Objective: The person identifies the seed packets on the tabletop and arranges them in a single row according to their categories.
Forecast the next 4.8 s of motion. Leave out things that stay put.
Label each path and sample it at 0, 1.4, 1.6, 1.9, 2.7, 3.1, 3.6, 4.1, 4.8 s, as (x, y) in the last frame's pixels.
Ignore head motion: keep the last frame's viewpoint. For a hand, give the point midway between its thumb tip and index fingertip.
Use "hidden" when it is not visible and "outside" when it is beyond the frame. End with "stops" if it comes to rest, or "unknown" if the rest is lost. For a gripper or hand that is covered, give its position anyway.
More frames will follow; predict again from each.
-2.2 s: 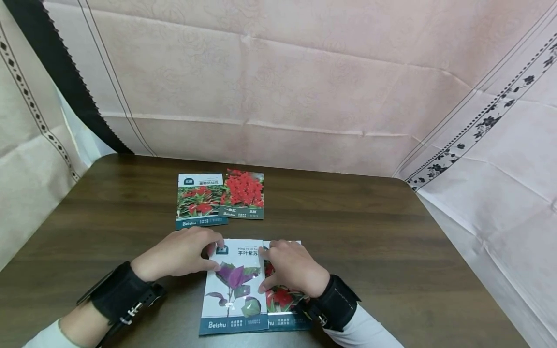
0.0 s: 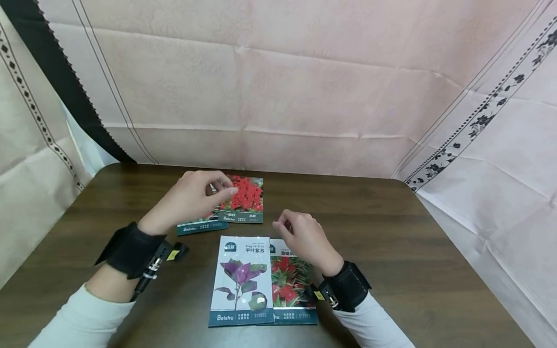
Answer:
red salvia seed packet: (243, 198) (243, 198) (243, 197) (243, 197) (241, 198) (243, 195) (245, 187) (238, 196) (242, 223)
left hand: (232, 194) (227, 198) (226, 201) (223, 201) (225, 201) (231, 205) (226, 197) (215, 214) (215, 242)
right hand: (274, 229) (257, 193) (257, 198) (255, 206) (255, 212) unknown

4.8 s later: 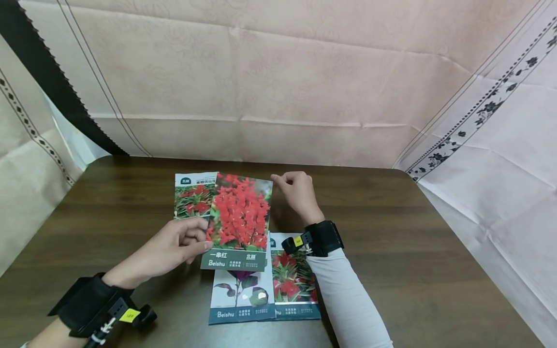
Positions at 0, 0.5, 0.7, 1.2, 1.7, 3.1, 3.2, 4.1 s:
red salvia seed packet: (238, 220) (237, 221) (237, 220) (236, 221) (236, 222) (201, 256) (195, 256) (189, 271)
left hand: (210, 242) (208, 242) (209, 241) (208, 242) (208, 243) (177, 210) (174, 210) (174, 227)
right hand: (272, 183) (272, 176) (271, 177) (269, 179) (268, 180) (222, 209) (219, 211) (218, 225)

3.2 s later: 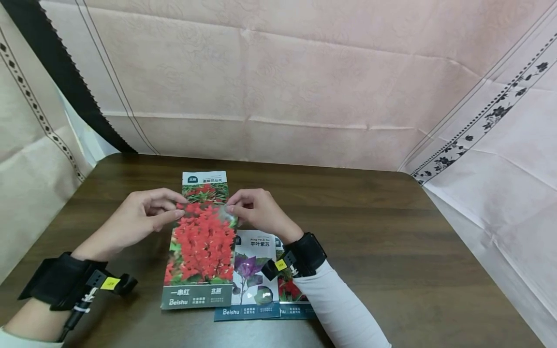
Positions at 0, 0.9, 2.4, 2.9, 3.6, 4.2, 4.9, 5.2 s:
red salvia seed packet: (202, 253) (195, 268) (193, 273) stops
left hand: (182, 208) (181, 224) (181, 231) (180, 232) (181, 232) (178, 228) (183, 184) (181, 187)
right hand: (226, 209) (225, 224) (223, 230) (223, 231) (223, 233) (228, 219) (231, 206) (225, 215)

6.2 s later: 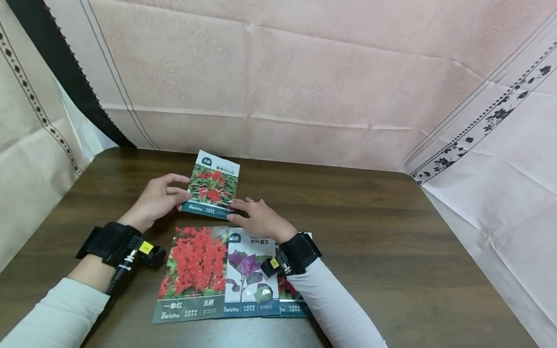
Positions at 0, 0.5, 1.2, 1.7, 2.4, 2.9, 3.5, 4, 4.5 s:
red balsam seed packet with white top: (211, 185) (208, 180) (186, 224) (185, 243) (174, 259) (170, 261) (170, 271) (161, 271) (156, 270)
left hand: (187, 187) (179, 184) (150, 229) (146, 250) (143, 266) (139, 249) (145, 255) (138, 256) (133, 258)
right hand: (227, 211) (237, 192) (223, 195) (218, 201) (207, 212) (205, 220) (205, 231) (197, 234) (195, 236)

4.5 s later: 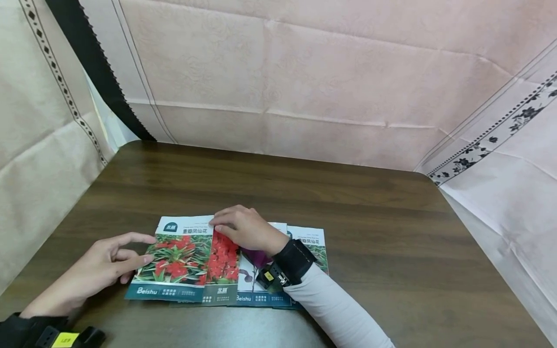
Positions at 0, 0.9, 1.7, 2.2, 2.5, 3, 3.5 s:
right hand: (210, 227) (208, 229) (205, 247) unknown

